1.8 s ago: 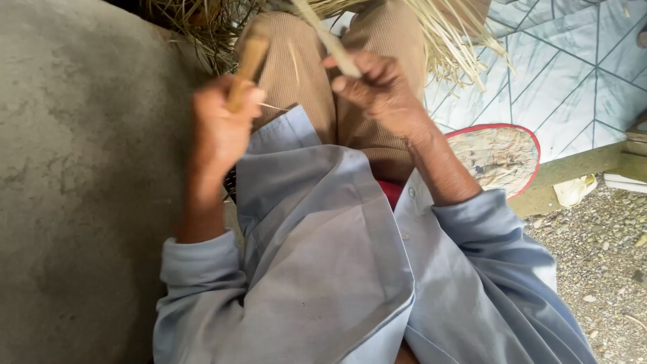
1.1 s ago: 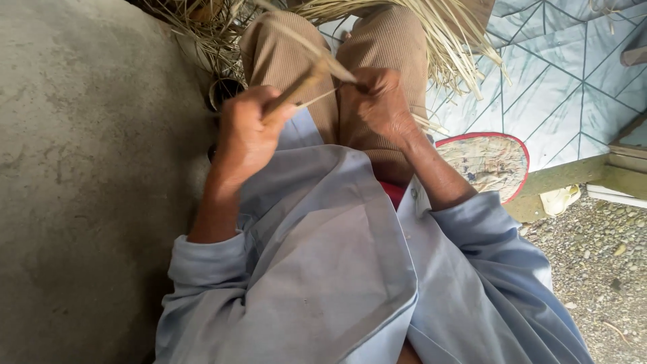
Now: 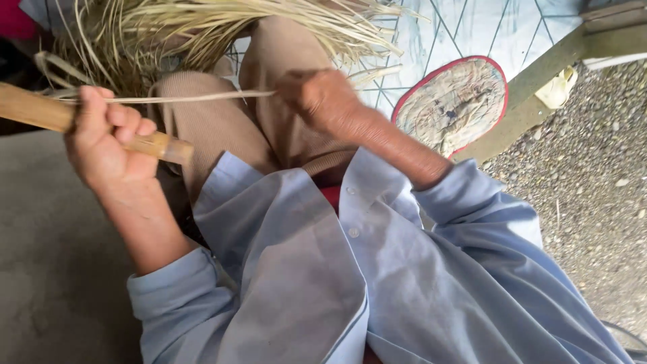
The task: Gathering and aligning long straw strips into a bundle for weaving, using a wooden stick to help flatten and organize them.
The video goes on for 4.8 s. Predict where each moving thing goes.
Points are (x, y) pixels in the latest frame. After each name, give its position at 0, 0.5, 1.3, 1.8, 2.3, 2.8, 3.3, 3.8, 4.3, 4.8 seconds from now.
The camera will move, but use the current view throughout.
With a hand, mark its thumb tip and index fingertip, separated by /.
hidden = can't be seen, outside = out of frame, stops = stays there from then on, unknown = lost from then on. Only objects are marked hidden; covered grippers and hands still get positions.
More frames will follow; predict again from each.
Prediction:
flat wooden stick: (86, 121) (145, 33) outside outside outside outside outside outside (260, 12) (265, 35)
large bundle of straw strips: (217, 22) (217, 22) (217, 28) (221, 30) (248, 32) (242, 39) (239, 46) (238, 54) (245, 44) (237, 54)
left hand: (86, 88)/(104, 99) (179, 31)/(168, 44) outside (240, 2)/outside outside (274, 24)/outside (274, 22)/outside (276, 22)/outside (284, 30)/(261, 7) (281, 45)/(282, 21)
right hand: (296, 95)/(294, 97) (318, 40)/outside (308, 36)/outside (300, 24)/outside (313, 19)/(312, 6) (321, 56)/(325, 62) (290, 64)/(288, 31) (275, 62)/(263, 62) (303, 59)/(295, 43) (298, 62)/(295, 33)

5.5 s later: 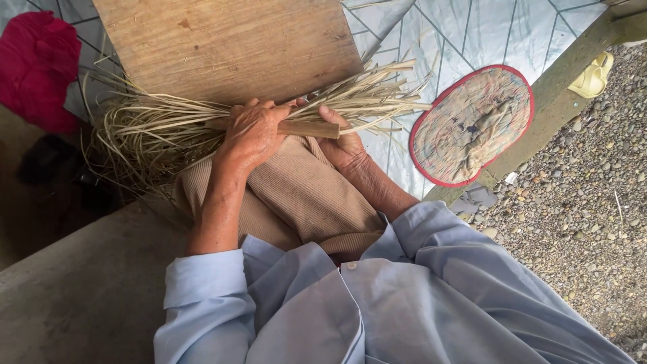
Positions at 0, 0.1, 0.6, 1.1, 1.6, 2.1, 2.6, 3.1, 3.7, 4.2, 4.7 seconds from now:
flat wooden stick: (275, 126) (276, 128) (280, 133) (272, 137) (246, 180) (215, 187) (246, 178) (252, 145) (197, 226) (87, 313) (111, 279)
large bundle of straw strips: (253, 119) (257, 118) (263, 123) (267, 145) (256, 175) (218, 182) (252, 164) (277, 144) (321, 157) (429, 195) (575, 246)
left hand: (281, 135)/(294, 117) (285, 133)/(292, 119) (281, 139)/(296, 115) (283, 143)/(277, 140) (234, 181)/(232, 147) (227, 186)/(201, 162) (262, 173)/(242, 157) (271, 144)/(259, 125) (231, 205)/(231, 176) (110, 291)/(129, 274) (124, 266)/(138, 253)
right hand: (318, 102)/(305, 94) (319, 98)/(306, 91) (316, 90)/(309, 100) (299, 104)/(297, 101) (292, 122)/(297, 118) (236, 141)/(232, 139) (252, 147)/(254, 143) (286, 163)/(270, 110) (387, 46)/(389, 84) unknown

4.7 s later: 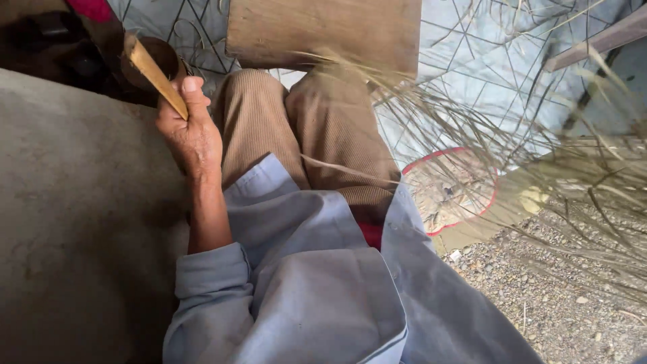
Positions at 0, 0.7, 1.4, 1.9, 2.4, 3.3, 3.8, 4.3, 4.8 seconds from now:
flat wooden stick: (164, 86) (112, 142) (174, 154) (209, 168) (171, 151) (166, 118) (277, 147) (320, 175) (281, 170)
large bundle of straw strips: (566, 182) (345, 106) (334, 88) (341, 88) (340, 87) (350, 87) (387, 110) (377, 122) (409, 111)
single thin straw strip: hidden hidden hidden hidden (201, 156) (182, 115) (315, 110) (337, 154) (331, 130)
left hand: (186, 79)/(197, 81) (124, 155)/(132, 144) (182, 166)/(177, 164) (217, 180)/(219, 180) (182, 160)/(184, 159) (188, 127)/(188, 129) (286, 147)/(292, 141) (317, 165)/(329, 160) (280, 169)/(288, 168)
right hand: (610, 66)/(619, 34) (318, 100)/(342, 103) (318, 94)/(331, 92) (323, 95)/(336, 91) (321, 91)/(334, 95) (332, 87)/(346, 89) (364, 96)/(348, 93) (351, 103)/(342, 99) (400, 78)/(392, 95)

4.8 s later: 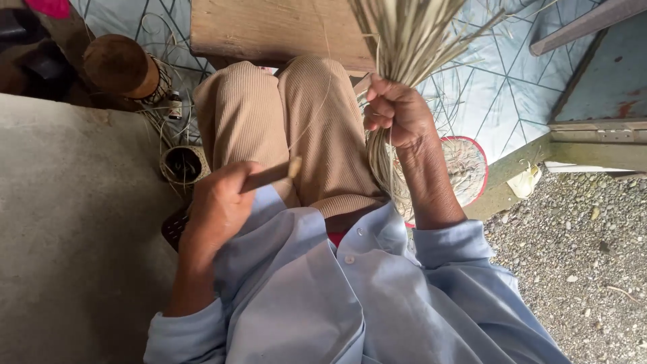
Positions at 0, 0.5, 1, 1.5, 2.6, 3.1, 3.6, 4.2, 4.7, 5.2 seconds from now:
flat wooden stick: (255, 180) (195, 180) (211, 192) (143, 123) (233, 203) (125, 127) (124, 142) (167, 150) (162, 155) (162, 155)
large bundle of straw strips: (386, 111) (450, 99) (358, 137) (355, 119) (390, 117) (346, 135) (327, 120) (340, 121) (356, 116) (323, 122)
single thin straw strip: (303, 136) (285, 142) (275, 137) (186, 99) (195, 200) (223, 125) stops
left hand: (254, 179)/(262, 178) (202, 181)/(202, 186) (240, 181)/(241, 186) (164, 132)/(163, 128) (286, 214)/(281, 219) (131, 115)/(140, 121) (133, 143)/(122, 144) (171, 163)/(163, 166) (353, 150)/(341, 89) (292, 57)/(301, 81)
right hand: (376, 77)/(368, 96) (472, 54)/(470, 74) (336, 139)/(331, 141) (339, 106)/(321, 119) (374, 91)/(361, 96) (318, 118)/(315, 124) (305, 111)/(298, 116) (311, 114)/(309, 119) (306, 110)/(305, 102) (316, 114)/(316, 114)

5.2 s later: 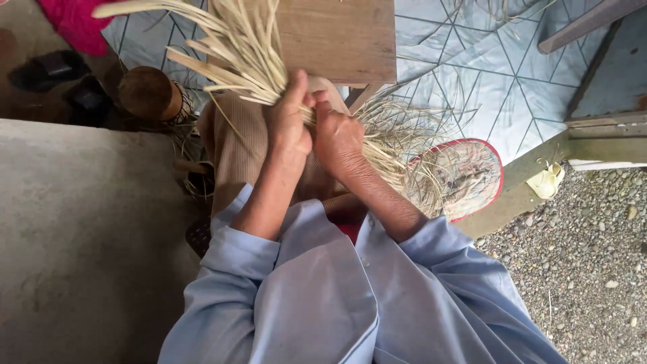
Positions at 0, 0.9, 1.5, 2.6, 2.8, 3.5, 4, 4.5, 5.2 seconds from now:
large bundle of straw strips: (329, 126) (302, 164) (317, 159) (371, 153) (373, 158) (372, 158) (379, 153) (370, 155) (386, 149)
small bunch of straw strips: hidden hidden hidden hidden hidden (291, 103) (309, 113) (315, 119) (334, 122)
left hand: (297, 69)/(307, 90) (284, 105)/(296, 103) (296, 106)/(291, 100) unknown
right hand: (323, 119)/(323, 119) (423, 186)/(421, 146) (314, 176)/(316, 156) (366, 128)/(341, 144) (368, 143)/(348, 156) (361, 138)/(345, 149) (362, 132)/(353, 118) (344, 141)/(345, 137) (369, 116)/(379, 127)

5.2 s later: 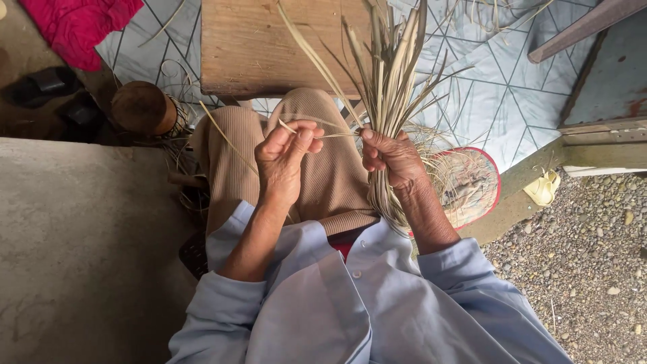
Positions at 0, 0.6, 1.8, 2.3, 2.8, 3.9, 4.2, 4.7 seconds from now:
large bundle of straw strips: (382, 162) (374, 164) (369, 165) (376, 164) (379, 165) (409, 176) (442, 130) (364, 167)
small bunch of straw strips: (329, 135) (310, 128) (293, 136) (300, 159) (327, 191) (305, 176) (305, 201) (328, 200)
left hand: (310, 131)/(312, 122) (273, 105)/(272, 95) (226, 86)/(242, 93) (237, 85)/(255, 104) (340, 128)/(333, 123) (242, 107)/(249, 105) (295, 147)/(298, 154) (334, 136)/(330, 139)
right hand: (364, 129)/(374, 140) (349, 143)/(351, 151) (340, 153)/(340, 151) (349, 145)/(348, 141) (351, 153)/(354, 152) (386, 162)/(384, 162) (426, 114)/(426, 111) (328, 155)/(330, 149)

